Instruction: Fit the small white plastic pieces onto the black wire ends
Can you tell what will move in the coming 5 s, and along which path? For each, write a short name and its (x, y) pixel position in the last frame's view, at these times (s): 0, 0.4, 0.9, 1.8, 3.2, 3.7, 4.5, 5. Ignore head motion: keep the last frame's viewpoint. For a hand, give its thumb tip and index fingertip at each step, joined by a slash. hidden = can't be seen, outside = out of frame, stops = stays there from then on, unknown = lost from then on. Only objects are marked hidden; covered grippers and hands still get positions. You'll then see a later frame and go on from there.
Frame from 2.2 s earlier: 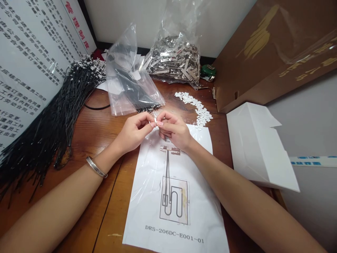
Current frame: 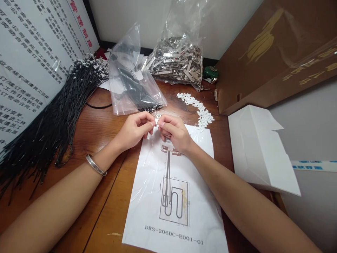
thin black wire: (112, 183) (112, 183) (111, 184) (111, 184) (115, 181) (117, 179) stops
small white plastic piece: (157, 123) (157, 124) (156, 124) (156, 120) (159, 116) (159, 118) (158, 119) (157, 121)
left hand: (160, 124)/(154, 127) (162, 124)/(154, 128) (162, 125)/(154, 128) (160, 120)/(155, 121) (158, 119)/(156, 119) (160, 121)/(156, 122) stops
right hand: (158, 123)/(161, 130) (158, 124)/(160, 131) (157, 125)/(160, 131) (158, 118)/(158, 126) (161, 115)/(157, 120) (160, 116)/(158, 122) (159, 115)/(160, 122) (158, 117)/(158, 127)

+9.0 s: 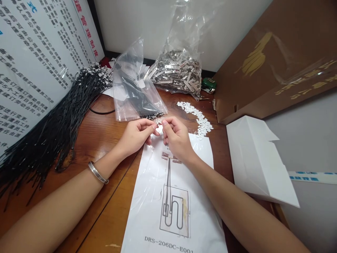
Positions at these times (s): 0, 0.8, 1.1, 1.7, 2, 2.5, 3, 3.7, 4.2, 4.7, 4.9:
thin black wire: (117, 183) (122, 182) (121, 183) (122, 183) (122, 182) (122, 183) (134, 184) (124, 182) (122, 182) stops
right hand: (161, 120)/(162, 127) (157, 127)/(154, 127) (158, 127)/(155, 129) (158, 125)/(157, 123) (158, 125)/(156, 124) (157, 125)/(155, 124) (157, 126)/(153, 123) (158, 126)/(156, 125) (159, 124)/(159, 127) stops

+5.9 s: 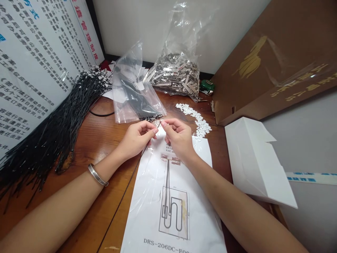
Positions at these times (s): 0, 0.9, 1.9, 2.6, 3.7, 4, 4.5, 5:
thin black wire: (128, 184) (131, 184) (139, 187) (130, 179) (157, 167) (180, 184) (182, 178) (192, 176)
small white plastic piece: (161, 121) (159, 125) (159, 127) (172, 115) (175, 100) hidden hidden hidden
left hand: (159, 130)/(156, 133) (158, 128)/(160, 124) (161, 130)/(157, 128) (161, 133)/(159, 139) (164, 131)/(158, 143) (153, 119)/(149, 114) (142, 115)/(141, 113) (159, 129)/(162, 132)
right hand: (161, 122)/(161, 125) (154, 129)/(157, 136) (154, 131)/(157, 136) (165, 118)/(162, 121) (164, 120)/(164, 139) (152, 145)/(164, 160) (152, 144)/(163, 160) (156, 135)/(171, 153)

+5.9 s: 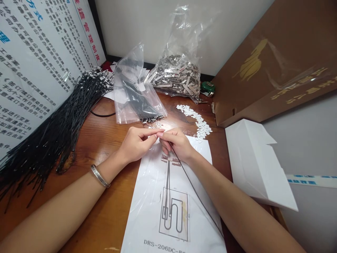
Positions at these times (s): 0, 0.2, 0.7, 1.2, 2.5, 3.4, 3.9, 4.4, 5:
thin black wire: (190, 183) (192, 181) (187, 187) (182, 167) (170, 150) (164, 144) (165, 145) (163, 144) (161, 143)
left hand: (157, 135)/(163, 131) (157, 136)/(163, 132) (155, 133)/(162, 131) (152, 128)/(154, 116) (149, 128)/(152, 115) (153, 131)/(161, 125) (153, 130)/(159, 124) (151, 127)/(149, 125) (170, 157)/(169, 153)
right hand: (156, 133)/(169, 151) (156, 134)/(171, 152) (158, 130)/(170, 146) (156, 131)/(159, 143) (153, 132)/(153, 144) (154, 129)/(158, 143) (154, 131)/(157, 143) (199, 121)/(196, 118) (198, 123)/(195, 124)

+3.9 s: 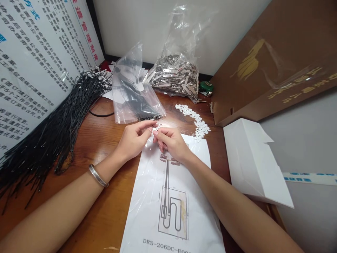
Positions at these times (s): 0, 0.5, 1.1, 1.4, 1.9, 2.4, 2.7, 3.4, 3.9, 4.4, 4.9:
thin black wire: (163, 145) (162, 144) (160, 142) (168, 178) (158, 185) hidden hidden hidden hidden hidden hidden
left hand: (152, 129)/(157, 124) (149, 127)/(148, 125) (168, 156)/(167, 153) outside (147, 144)/(141, 151) (96, 110)/(95, 121) (84, 74)/(65, 78) (138, 123)/(135, 123) (138, 122)/(134, 124) (134, 125)/(133, 127) (136, 124)/(133, 129)
right hand: (152, 130)/(155, 143) (197, 120)/(194, 117) (196, 122)/(193, 123) (194, 119)/(191, 119) (188, 121)/(185, 121) (189, 121)/(185, 121) (188, 121)/(184, 120) (188, 121)/(183, 120) (188, 121)/(182, 120) (187, 120)/(182, 120) (161, 128)/(151, 119)

